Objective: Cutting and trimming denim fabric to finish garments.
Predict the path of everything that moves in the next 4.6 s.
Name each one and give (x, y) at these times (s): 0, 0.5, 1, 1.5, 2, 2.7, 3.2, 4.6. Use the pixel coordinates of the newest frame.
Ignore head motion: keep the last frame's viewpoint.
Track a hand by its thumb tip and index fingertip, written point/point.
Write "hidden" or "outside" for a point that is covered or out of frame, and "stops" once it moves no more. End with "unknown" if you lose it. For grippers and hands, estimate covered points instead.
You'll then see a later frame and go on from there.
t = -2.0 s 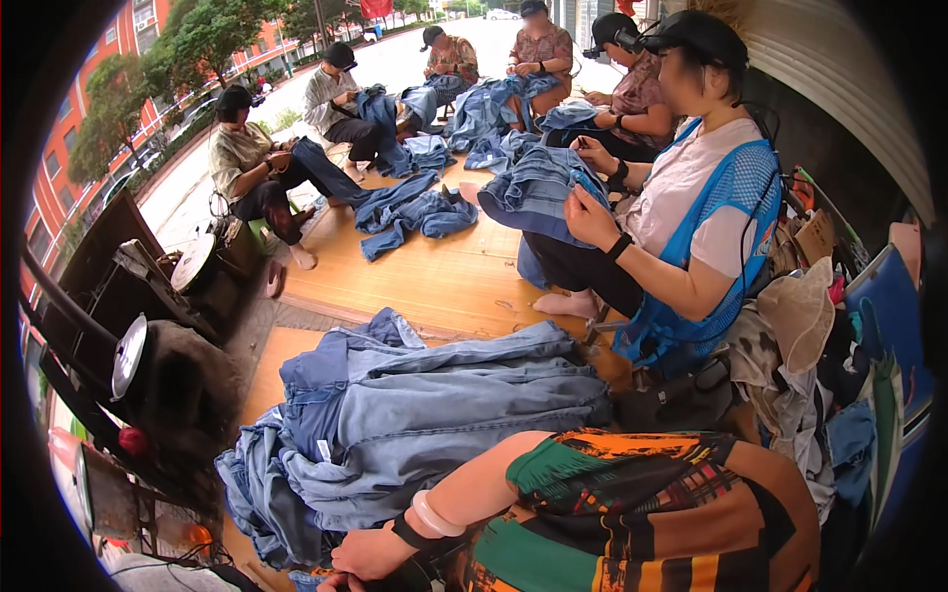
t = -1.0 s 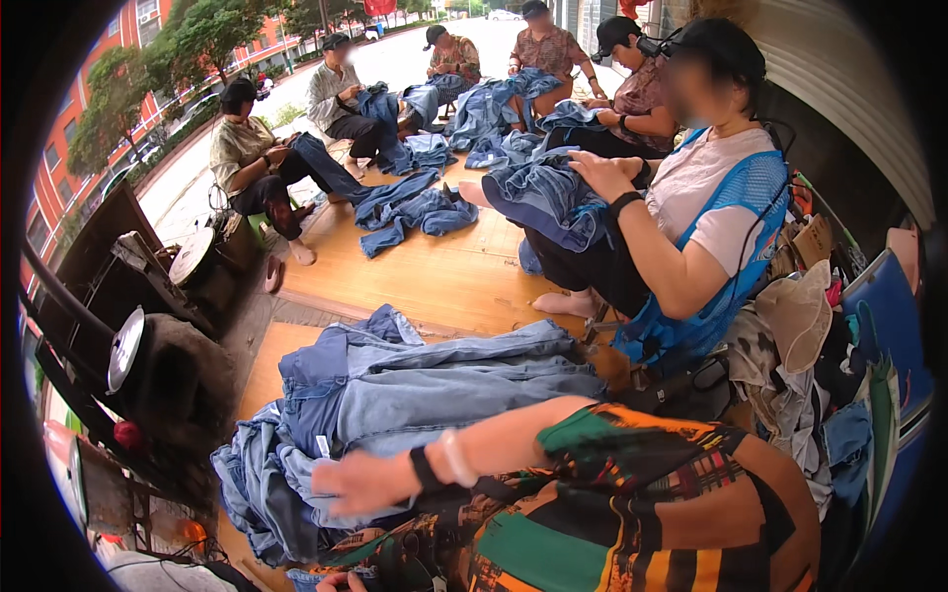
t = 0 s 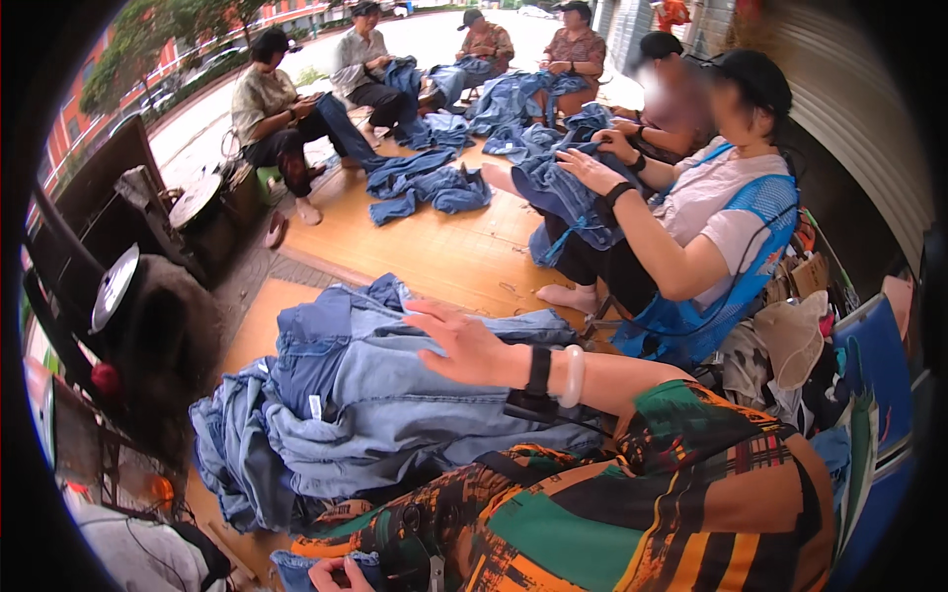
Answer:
left hand: (350, 555)/(342, 560) (356, 553)/(347, 556) (353, 539)/(345, 543) (368, 562)/(327, 553) outside outside outside outside/(247, 589)
right hand: (427, 350)/(413, 319) (417, 423)/(398, 407) (413, 466)/(397, 462) (414, 465)/(408, 466) (500, 394)/(499, 390) (505, 448)/(509, 443) (540, 447)/(546, 439) (529, 447)/(535, 439)

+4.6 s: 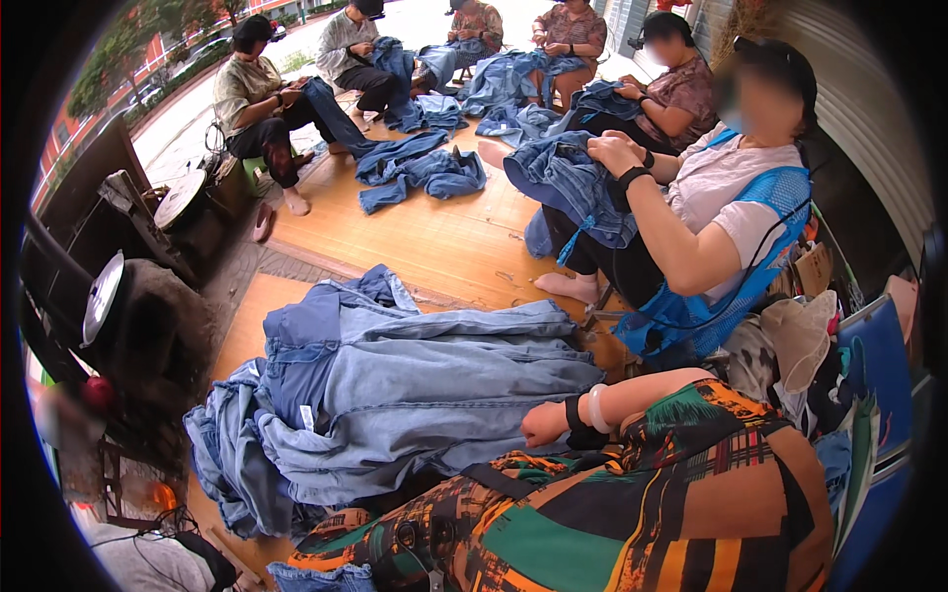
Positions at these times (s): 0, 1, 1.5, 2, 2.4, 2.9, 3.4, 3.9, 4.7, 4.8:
left hand: outside (258, 567)/(258, 557) (263, 573)/(264, 563) (275, 587)/(269, 571) (273, 585)/(278, 575) (276, 588)/(280, 580) (279, 589)/(282, 582) outside/(289, 587) outside outside
right hand: (528, 448)/(535, 438) (557, 410)/(570, 404) (555, 420)/(562, 412) (581, 389)/(585, 380) (559, 419)/(568, 403) (562, 406)/(569, 399) (551, 419)/(557, 411) (548, 423)/(554, 415) (533, 419)/(541, 411) (530, 418)/(538, 410)

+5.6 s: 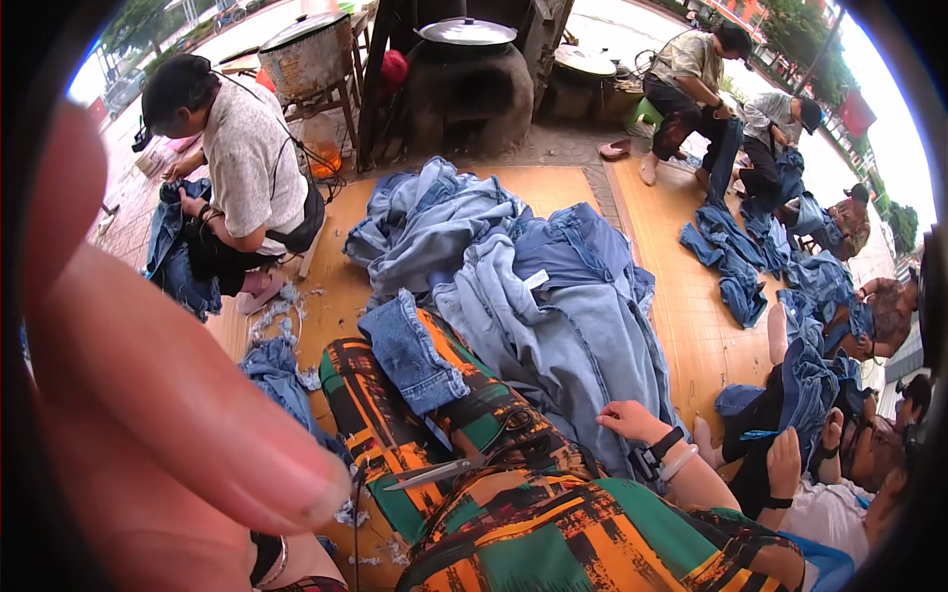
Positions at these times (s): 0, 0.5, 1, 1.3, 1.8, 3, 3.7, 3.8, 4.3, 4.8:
blue jeans leg with frayed hem: (412, 352) (412, 352) (412, 352) (412, 352) (412, 352) (412, 352) (412, 352) (412, 352) (410, 335) (394, 360)
right hand: (599, 420)/(604, 417) (597, 415)/(602, 412) (592, 406)/(596, 404) (571, 338)/(565, 332) (635, 512)/(607, 449) (493, 428)/(489, 411) (534, 470)/(512, 446) (536, 471)/(513, 447) (509, 431)/(502, 410) (482, 416)/(481, 401)

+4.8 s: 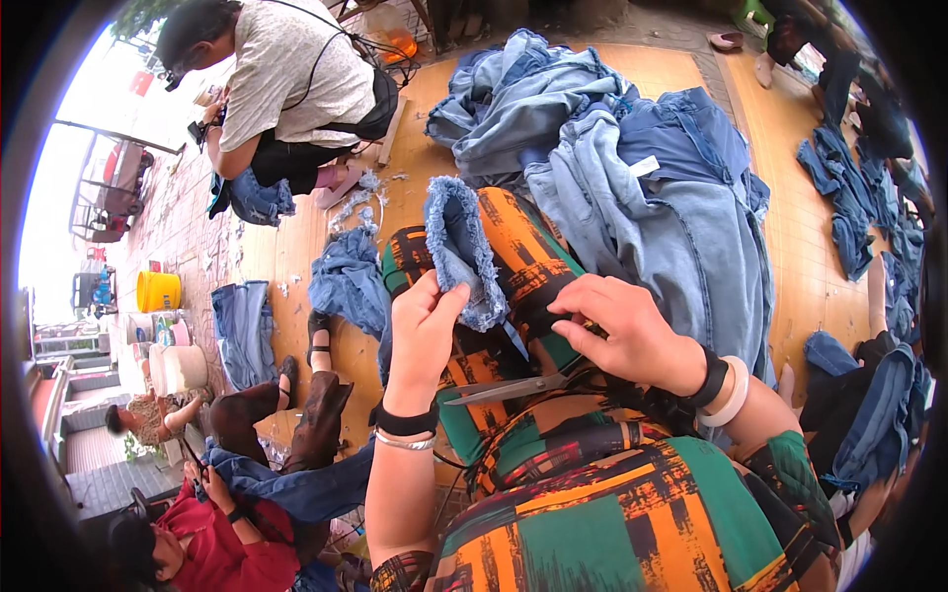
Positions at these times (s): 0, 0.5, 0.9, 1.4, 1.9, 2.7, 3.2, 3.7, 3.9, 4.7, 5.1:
blue jeans leg with frayed hem: (462, 255) (422, 284) (411, 274) (417, 274) (411, 281) (409, 283) (418, 271) (420, 269) (420, 270) (419, 278) (418, 278)
left hand: (464, 287)/(471, 288) (410, 334)/(414, 322) (395, 310)/(387, 305) (409, 275)/(415, 273) (391, 274)/(387, 263) (324, 284)/(322, 274) (413, 269)/(399, 260) (415, 274)/(402, 273) (412, 272)/(400, 269) (389, 287)/(382, 282) (391, 293)/(382, 290)
right hand: (563, 330)/(563, 312) (491, 326)/(469, 284) (477, 366)/(430, 319) (467, 350)/(438, 315) (454, 296)/(447, 276) (450, 273)/(445, 256) (457, 275)/(451, 264) (460, 278)/(452, 270) stops

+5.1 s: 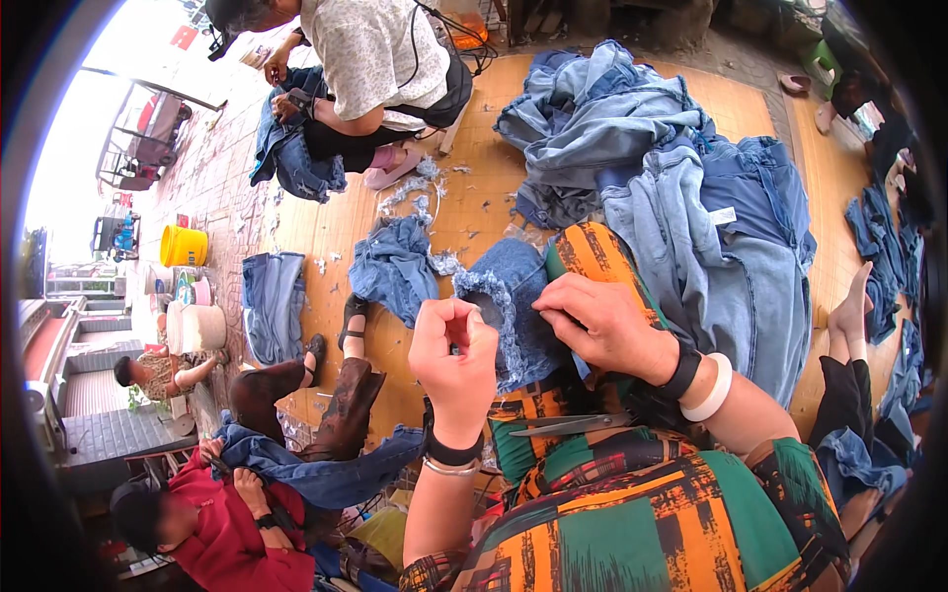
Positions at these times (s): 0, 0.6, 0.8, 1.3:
left hand: (476, 317)/(469, 314) (465, 304)/(470, 304) (453, 302)/(460, 304) (510, 283)/(485, 292)
right hand: (552, 317)/(545, 307) (619, 423)/(619, 405) (642, 439)/(631, 414) (678, 437)/(664, 409)

